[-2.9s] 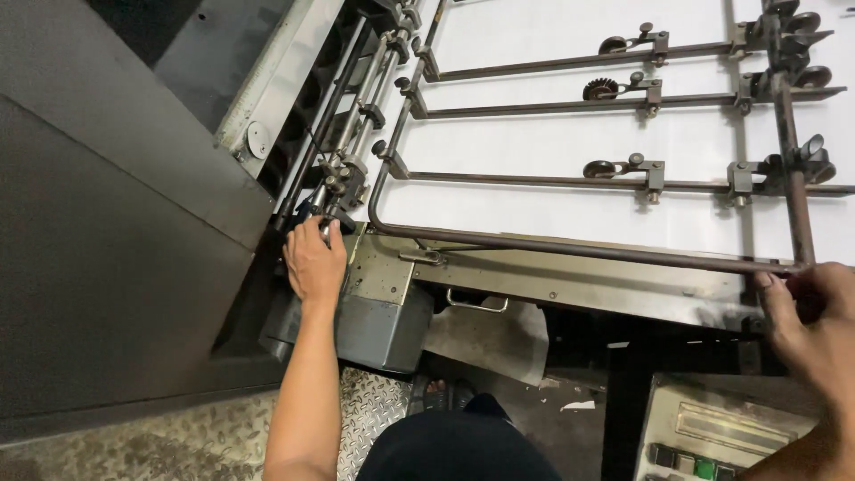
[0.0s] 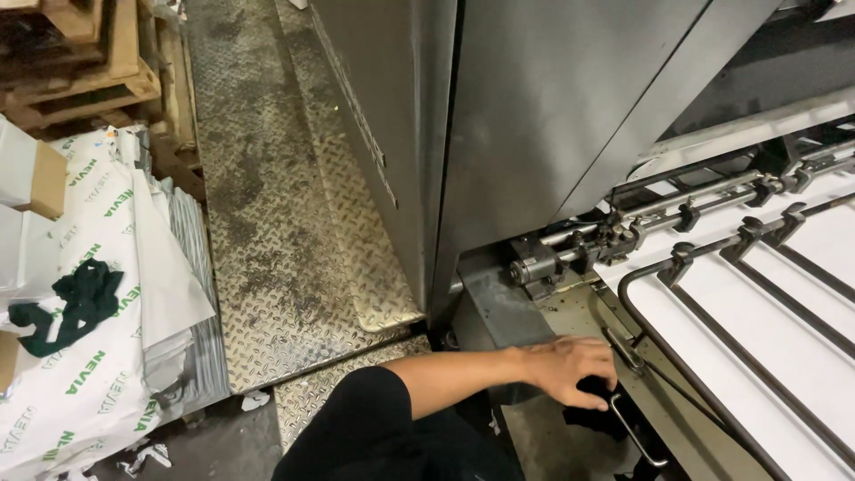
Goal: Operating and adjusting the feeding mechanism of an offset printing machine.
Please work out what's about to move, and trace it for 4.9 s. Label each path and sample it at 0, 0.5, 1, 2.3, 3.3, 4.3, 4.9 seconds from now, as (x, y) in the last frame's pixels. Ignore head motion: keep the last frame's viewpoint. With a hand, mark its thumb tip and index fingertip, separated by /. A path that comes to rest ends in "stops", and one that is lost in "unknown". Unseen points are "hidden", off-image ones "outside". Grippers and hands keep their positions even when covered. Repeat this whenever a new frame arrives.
left hand: (600, 402)/(604, 379) (590, 438)/(585, 417) (587, 397)/(578, 382) (593, 411)/(583, 394) (575, 400)/(568, 384) (594, 410)/(581, 392) (594, 410)/(582, 390)

